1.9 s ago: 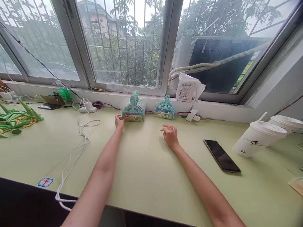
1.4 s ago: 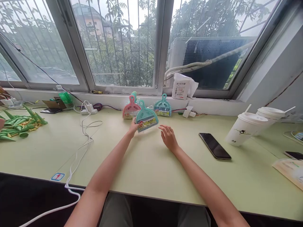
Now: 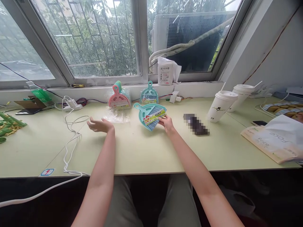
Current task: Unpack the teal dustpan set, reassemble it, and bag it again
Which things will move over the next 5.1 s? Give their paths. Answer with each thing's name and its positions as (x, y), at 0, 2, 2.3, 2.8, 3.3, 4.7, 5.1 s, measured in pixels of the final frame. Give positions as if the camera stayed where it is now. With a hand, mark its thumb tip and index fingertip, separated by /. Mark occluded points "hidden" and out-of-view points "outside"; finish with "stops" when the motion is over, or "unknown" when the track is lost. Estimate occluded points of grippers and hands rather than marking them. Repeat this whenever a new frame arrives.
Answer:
teal dustpan: (151, 115) (139, 118) (147, 125) (148, 126) (161, 130) (140, 115) (137, 115)
teal hand brush with blue bristles: (151, 117) hidden (169, 129) (172, 130) (160, 128) (140, 116) (138, 116)
colorful label card: (155, 117) (165, 116) (165, 116) (165, 116) (165, 116) (163, 118) (161, 129)
left hand: (106, 115)/(104, 114) (132, 113)/(135, 110) (137, 120)/(139, 121) (138, 121)/(137, 123) (152, 127)/(150, 130) (137, 115)/(136, 114) (133, 116)/(132, 114)

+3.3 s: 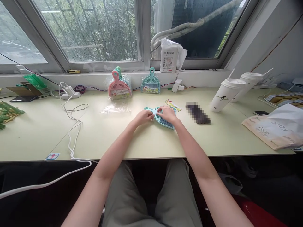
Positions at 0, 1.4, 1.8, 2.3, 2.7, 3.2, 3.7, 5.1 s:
teal dustpan: (162, 119) (141, 104) (138, 104) (142, 105) (153, 104) (150, 101) (148, 101) (156, 107)
teal hand brush with blue bristles: (161, 117) (141, 104) (139, 104) (142, 106) (153, 105) (150, 101) (148, 101) (156, 107)
colorful label card: (173, 105) (165, 106) (163, 117) (164, 114) (157, 105) (155, 106) (155, 106) (162, 109)
clear plastic bag: (116, 110) (116, 110) (116, 110) (116, 110) (116, 110) (116, 110) (116, 110) (126, 106)
left hand: (154, 116)/(152, 119) (138, 103)/(137, 103) (134, 104)/(133, 103) (139, 105)/(137, 103) (150, 103)/(149, 103) (149, 107)/(147, 103) (150, 109)/(146, 101) (129, 106)/(129, 105)
right hand: (158, 113)/(158, 113) (168, 111)/(164, 110) (158, 114)/(157, 111) (163, 110)/(163, 109) (156, 102)/(156, 98) (151, 107)/(153, 99) (156, 105)/(163, 98) (160, 110)/(161, 106)

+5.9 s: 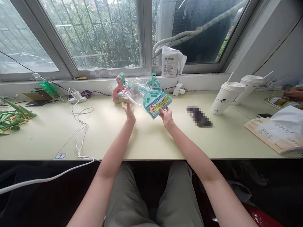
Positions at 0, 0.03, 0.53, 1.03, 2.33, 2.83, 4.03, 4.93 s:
teal dustpan: (155, 102) (155, 102) (156, 100) (159, 99) (153, 102) (153, 103) (152, 103) (145, 110)
teal hand brush with blue bristles: (155, 102) (155, 102) (156, 100) (159, 100) (154, 103) (153, 103) (153, 103) (146, 110)
colorful label card: (160, 105) (160, 105) (161, 105) (163, 103) (156, 109) (156, 109) (156, 109) (151, 112)
clear plastic bag: (133, 93) (133, 93) (145, 95) (149, 96) (149, 98) (148, 98) (146, 100) (143, 105)
left hand: (130, 99)/(127, 98) (131, 99)/(130, 99) (151, 105)/(154, 105) (147, 102)/(144, 98) (149, 107)/(154, 108) (149, 108)/(151, 107) (152, 111)/(156, 109) (150, 110)/(156, 102)
right hand: (159, 108)/(161, 106) (159, 107)/(161, 105) (158, 106)/(161, 105) (160, 107)/(163, 105) (154, 109)/(158, 107) (154, 109)/(157, 107) (155, 110)/(157, 106) (149, 113)/(151, 109)

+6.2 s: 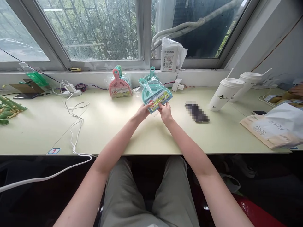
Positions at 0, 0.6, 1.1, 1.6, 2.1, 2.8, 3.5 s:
teal dustpan: (155, 95) (158, 95) (155, 93) (146, 94) (152, 100) (160, 96) (154, 96)
teal hand brush with blue bristles: (155, 96) (158, 96) (155, 93) (146, 95) (152, 101) (160, 96) (154, 96)
colorful label card: (159, 100) (161, 100) (158, 99) (147, 99) (154, 106) (159, 101) (154, 103)
clear plastic bag: (152, 95) (156, 95) (154, 93) (146, 97) (152, 103) (160, 98) (154, 98)
left hand: (153, 101)/(155, 100) (157, 105)/(156, 102) (152, 104)/(148, 97) (140, 102)/(141, 100) (147, 109)/(149, 107) (151, 113)/(151, 104) (143, 103)/(143, 103)
right hand: (158, 101)/(161, 99) (160, 102)/(163, 99) (156, 99)/(159, 99) (162, 101)/(160, 96) (165, 100)/(163, 102) (168, 105)/(170, 103) (165, 101)/(165, 100)

